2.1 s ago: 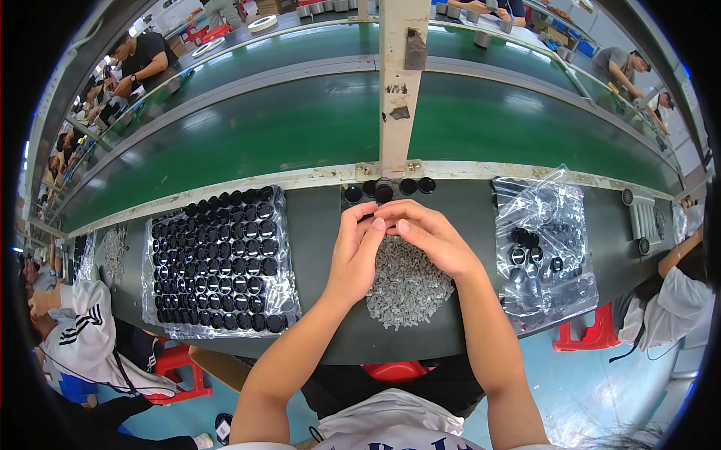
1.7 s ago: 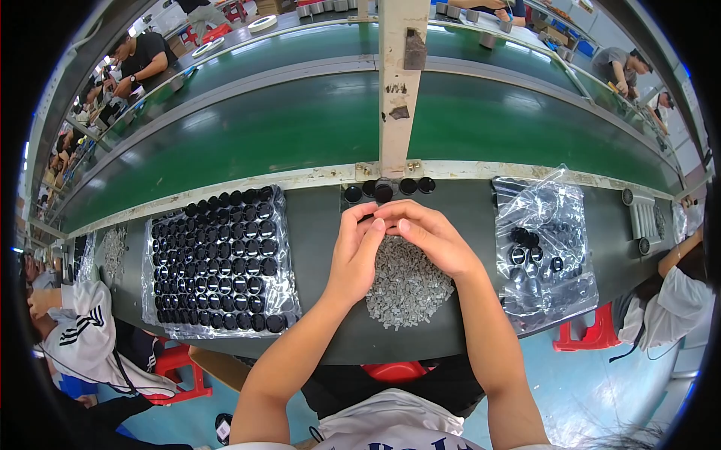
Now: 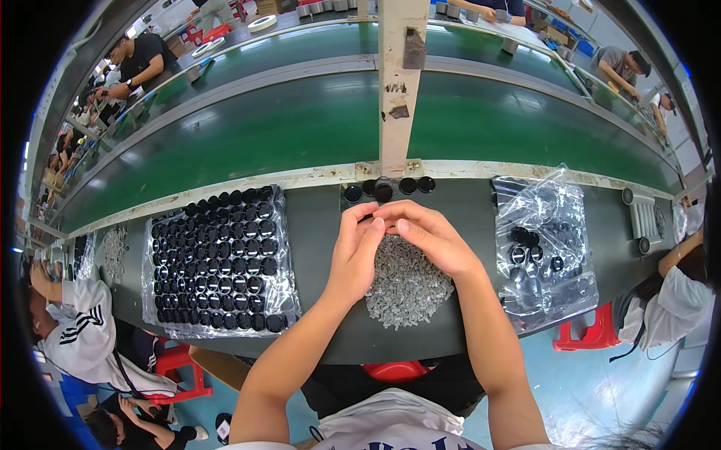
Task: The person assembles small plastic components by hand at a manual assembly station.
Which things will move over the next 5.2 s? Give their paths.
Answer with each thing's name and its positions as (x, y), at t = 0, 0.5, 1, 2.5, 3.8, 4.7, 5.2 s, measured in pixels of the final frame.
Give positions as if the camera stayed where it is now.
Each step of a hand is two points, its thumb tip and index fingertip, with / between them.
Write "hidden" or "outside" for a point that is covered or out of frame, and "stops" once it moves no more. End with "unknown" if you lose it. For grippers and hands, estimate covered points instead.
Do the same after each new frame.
right hand: (399, 222)/(379, 216) (399, 221)/(379, 216) (400, 221)/(380, 216) (414, 205)/(394, 200) unknown

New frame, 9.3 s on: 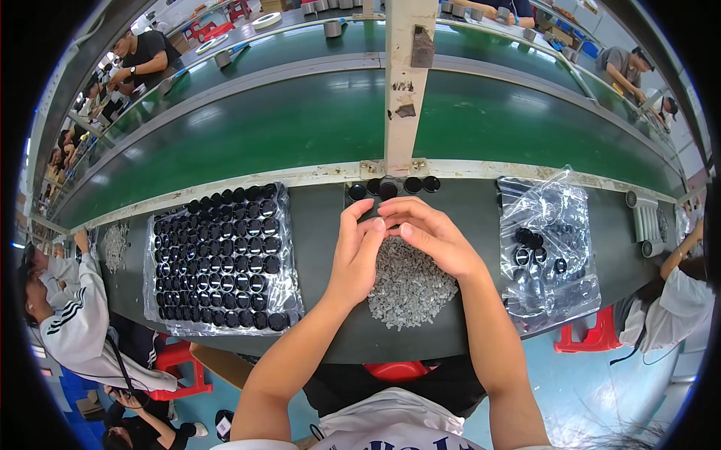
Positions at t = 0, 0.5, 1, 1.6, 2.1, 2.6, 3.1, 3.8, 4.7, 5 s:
left hand: (375, 223)/(373, 203) (370, 217)/(370, 199) (362, 214)/(362, 194) stops
right hand: (401, 227)/(382, 211) (402, 226)/(386, 212) (410, 214)/(394, 203) (409, 227)/(377, 216) (405, 232)/(375, 221) (407, 220)/(389, 211) (412, 215)/(391, 208) (397, 234)/(375, 219) (405, 223)/(383, 215) (410, 215)/(384, 216)

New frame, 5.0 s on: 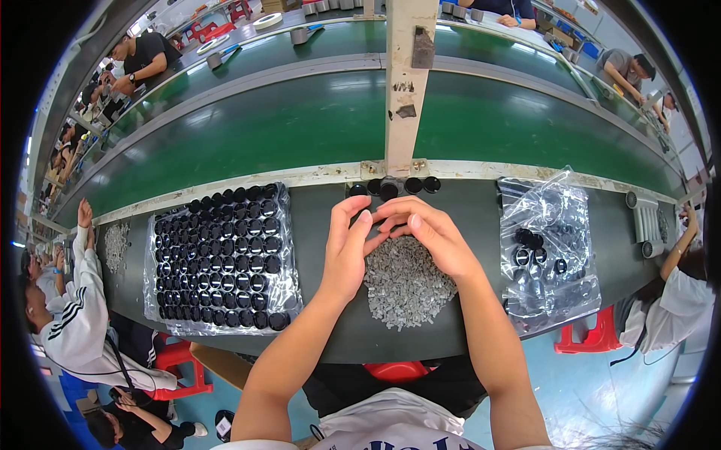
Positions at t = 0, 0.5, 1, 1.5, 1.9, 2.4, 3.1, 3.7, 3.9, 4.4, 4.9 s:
left hand: (361, 213)/(366, 199) (363, 217)/(360, 194) (343, 205)/(347, 191) (347, 205)/(353, 196) (376, 236)/(371, 214) (391, 261)/(385, 222) (390, 261)/(385, 232) (391, 260)/(391, 242) (390, 260)/(390, 243) (390, 257)/(391, 244) (391, 250)/(391, 241)
right hand: (410, 215)/(384, 216) (412, 216)/(393, 206) (423, 212)/(405, 197) (425, 204)/(410, 197) (426, 213)/(417, 202) (411, 254)/(400, 221) (406, 263)/(394, 227) (404, 260)/(398, 237) (403, 259)/(399, 238) (404, 253)/(400, 236) (405, 249)/(401, 236)

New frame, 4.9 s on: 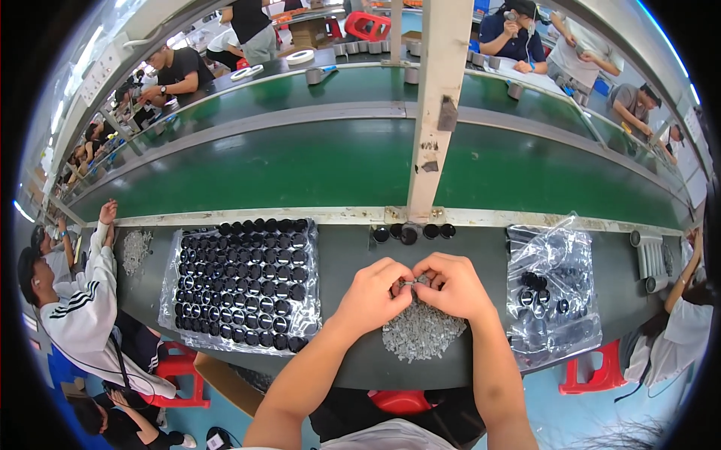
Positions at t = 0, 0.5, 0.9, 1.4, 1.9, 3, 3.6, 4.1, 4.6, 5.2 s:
small gray plastic piece: (410, 283) (412, 278) (420, 273) (417, 269) (417, 269) (417, 269) (417, 269) hidden hidden hidden
small gray plastic piece: hidden hidden hidden hidden hidden (415, 287) (416, 282) (415, 279) (421, 273) (419, 273)
left hand: (407, 287)/(408, 279) (408, 284)/(408, 274) (409, 287)/(410, 279) (414, 307)/(408, 274) (411, 307)/(408, 280) (411, 291)/(411, 283) (414, 289)/(413, 280) (413, 282)/(410, 277) (415, 278)/(414, 268) (412, 274)/(414, 265)
right hand: (420, 287)/(417, 275) (420, 284)/(420, 274) (430, 281)/(430, 271) (428, 307)/(423, 274) (424, 305)/(418, 279) (421, 288)/(422, 283) (423, 284)/(420, 279) (421, 282)/(417, 276) (429, 277)/(427, 273) (430, 275)/(425, 270)

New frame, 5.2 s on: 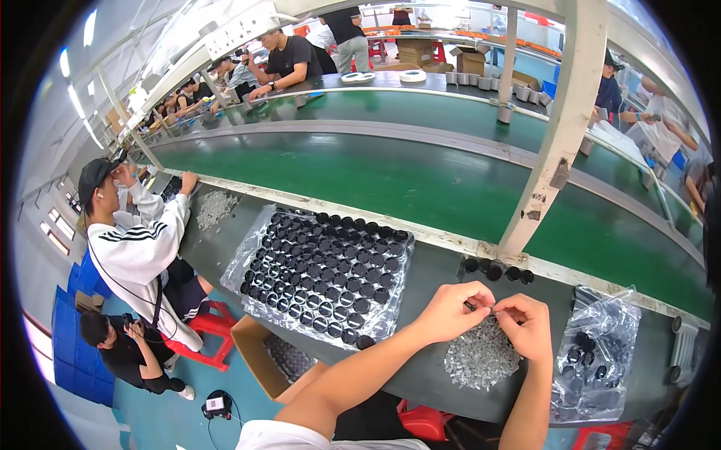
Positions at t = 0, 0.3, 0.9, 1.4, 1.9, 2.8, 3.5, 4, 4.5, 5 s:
right hand: (501, 314)/(499, 309) (500, 314)/(496, 309) (499, 312)/(495, 306) (501, 311)/(497, 306) (503, 307)/(502, 294) (496, 306)/(497, 299) (490, 307)/(493, 297) (493, 305)/(495, 297) (492, 304)/(496, 296) (497, 302)/(500, 293)

